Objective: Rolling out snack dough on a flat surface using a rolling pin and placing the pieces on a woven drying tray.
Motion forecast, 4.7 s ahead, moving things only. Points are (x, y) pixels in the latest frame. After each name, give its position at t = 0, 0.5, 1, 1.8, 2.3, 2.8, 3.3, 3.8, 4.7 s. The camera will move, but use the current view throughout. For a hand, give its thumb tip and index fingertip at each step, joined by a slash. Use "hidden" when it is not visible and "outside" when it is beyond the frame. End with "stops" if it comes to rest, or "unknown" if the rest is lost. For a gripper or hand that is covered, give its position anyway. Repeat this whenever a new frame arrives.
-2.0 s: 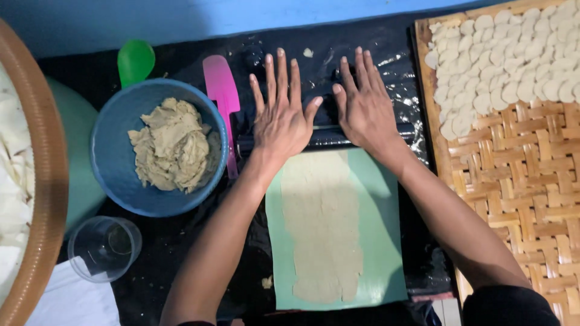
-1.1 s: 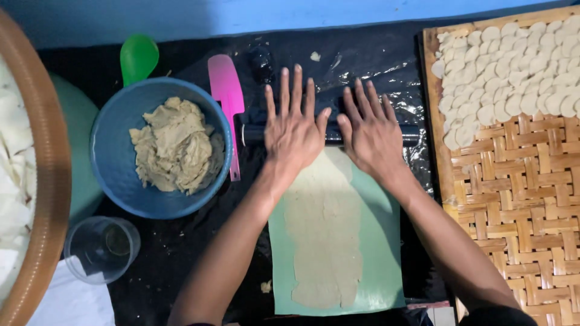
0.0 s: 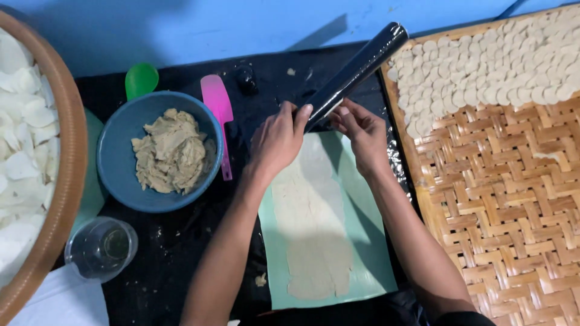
black rolling pin: (337, 89) (298, 119) (303, 134) (308, 142) (314, 173) (312, 170) (316, 178) (313, 143) (322, 180)
small dough scrap: (336, 110) (317, 172) (329, 166) (324, 169) hidden hidden hidden hidden hidden
left hand: (306, 106)/(295, 116) (272, 147)/(265, 151) (279, 166)/(268, 167) (283, 172)/(272, 174) (300, 194)/(284, 168) (322, 172)/(303, 138) (327, 194)/(306, 157) (320, 114)/(292, 82) (332, 202)/(311, 162)
right hand: (345, 108)/(338, 98) (331, 173)/(325, 168) (334, 175)/(329, 165) (336, 185)/(328, 170) (370, 172)/(361, 155) (343, 157)/(346, 126) (346, 175)/(351, 140) (346, 92)/(351, 73) (352, 178)/(368, 144)

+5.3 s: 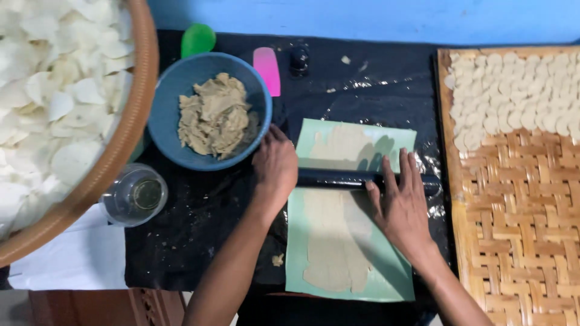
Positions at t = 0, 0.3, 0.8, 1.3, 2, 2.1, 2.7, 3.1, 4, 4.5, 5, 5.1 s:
pink spatula: (271, 91) (273, 105) (247, 110) (198, 122) (181, 131) (184, 127) (202, 128) (190, 119) (203, 135) (209, 135) stops
left hand: (291, 141)/(272, 124) (283, 133)/(275, 129) (246, 141)/(217, 119) (211, 117)/(198, 89) (205, 111)/(199, 118) (209, 110)/(200, 116) (232, 123)/(221, 120) (219, 93)/(206, 102) (241, 119)/(220, 125) (238, 124)/(221, 138) (236, 120)/(221, 131) (234, 115)/(217, 131)
right hand: (369, 186)/(388, 157) (365, 189)/(379, 164) (357, 184)/(369, 159) (255, 123)/(268, 100) (255, 126)/(269, 100) (255, 127)/(269, 101) (256, 125)/(272, 99) (257, 124)/(272, 99) (258, 123)/(271, 98) (257, 123)/(275, 98) (255, 124)/(269, 97) (255, 123)/(266, 97)

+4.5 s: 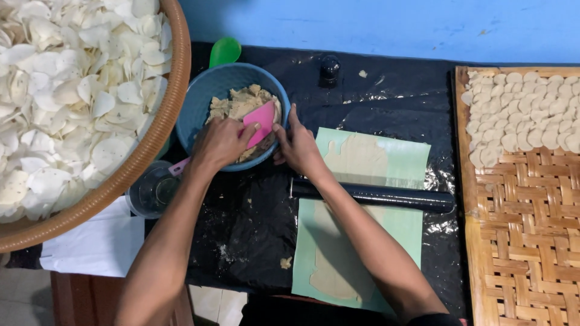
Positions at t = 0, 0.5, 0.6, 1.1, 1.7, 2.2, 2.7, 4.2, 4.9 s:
black rolling pin: (372, 195) (372, 195) (372, 195) (372, 195) (372, 195) (372, 195) (370, 194) (377, 165) (367, 190)
pink spatula: (230, 136) (228, 136) (229, 136) (228, 116) (241, 135) (252, 120) (263, 117) stops
small lump of dough: (276, 110) (274, 106) (271, 104) (281, 103) (294, 107) (410, 139) (397, 157) (402, 153) (402, 153)
left hand: (257, 127)/(241, 140) (255, 124)/(241, 134) (254, 119)/(237, 133) (269, 113)/(248, 112) (266, 125)/(249, 136) (266, 130)/(255, 111) (349, 204)/(371, 183) (367, 182)/(375, 153) (360, 204)/(365, 179)
right hand: (275, 127)/(293, 105) (273, 127)/(287, 104) (273, 127)/(285, 103) (279, 124)/(289, 103) (285, 120)/(299, 100) (398, 153)/(409, 152) (396, 177)/(396, 170) (419, 149)/(435, 129) (415, 205)/(421, 182)

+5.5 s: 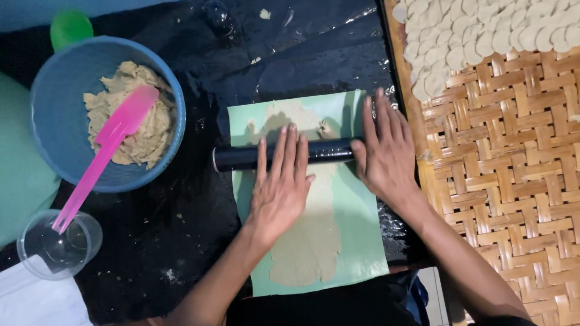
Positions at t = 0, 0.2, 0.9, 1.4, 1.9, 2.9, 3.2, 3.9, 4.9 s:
black rolling pin: (306, 153) (310, 162) (308, 145) (301, 133) (298, 113) (311, 150) (319, 164) (307, 174) (312, 175)
green mat with flattened dough: (306, 193) (306, 193) (306, 193) (306, 193) (306, 193) (306, 193) (306, 193) (302, 209) (307, 208)
left hand: (314, 177)/(301, 134) (314, 199)/(304, 159) (312, 161)/(310, 133) (315, 122)/(285, 84) (307, 129)/(298, 95) (326, 166)/(300, 126) (310, 202)/(311, 165) (294, 187)/(303, 158) (327, 158)/(293, 117)
right hand: (351, 140)/(369, 100) (353, 170)/(371, 131) (360, 144)/(366, 117) (340, 100)/(342, 68) (345, 48)/(354, 55) (351, 119)/(367, 77) (363, 169)/(377, 131) (364, 132)/(374, 108) (345, 142)/(354, 103)

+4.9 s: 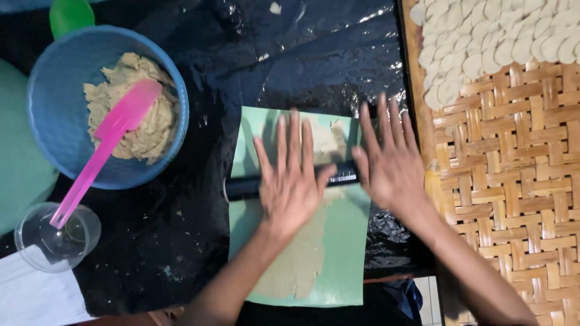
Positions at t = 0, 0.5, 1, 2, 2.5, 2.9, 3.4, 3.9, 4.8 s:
black rolling pin: (317, 178) (323, 188) (318, 152) (315, 146) (312, 116) (312, 103) (318, 77) (349, 87) (302, 114)
thin strip of dough: hidden hidden hidden hidden hidden hidden (333, 94) (370, 84) (381, 156)
left hand: (334, 162)/(300, 116) (329, 199)/(316, 166) (331, 115)/(296, 73) (332, 143)/(305, 104) (331, 79)/(306, 33) (327, 63)/(312, 36) (309, 95)/(291, 73) (332, 107)/(312, 99) (278, 140)/(276, 143)
right hand: (354, 146)/(366, 105) (351, 192)/(365, 154) (338, 105)/(349, 64) (347, 138)/(360, 99) (348, 72)/(355, 36) (359, 28)/(372, 8) (424, 42)/(404, 30) (386, 85)/(385, 72) (385, 151)/(382, 141)

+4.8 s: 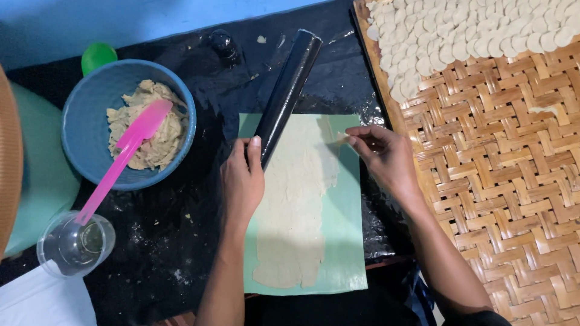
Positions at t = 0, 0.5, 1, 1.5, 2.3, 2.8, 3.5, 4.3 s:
black rolling pin: (275, 116) (279, 121) (292, 155) (292, 165) (295, 180) (298, 178) (284, 141) (287, 143)
green mat with flattened dough: (302, 203) (302, 203) (302, 203) (283, 208) stops
thin strip of dough: (343, 138) (333, 149) (316, 144) (316, 144) (316, 144) (316, 144) hidden hidden
left hand: (256, 139)/(256, 146) (261, 142)/(260, 148) (288, 179)/(265, 156) (288, 182)/(281, 154) (305, 215)/(296, 186) (299, 189)/(300, 161) (295, 109)/(267, 77) (304, 130)/(277, 98)
right hand: (352, 140)/(349, 133) (342, 150)/(341, 137) (363, 125)/(362, 108) (337, 120)/(339, 96) (340, 208)/(349, 174) (339, 174)/(340, 144) (309, 95)/(308, 67) (315, 120)/(321, 86)

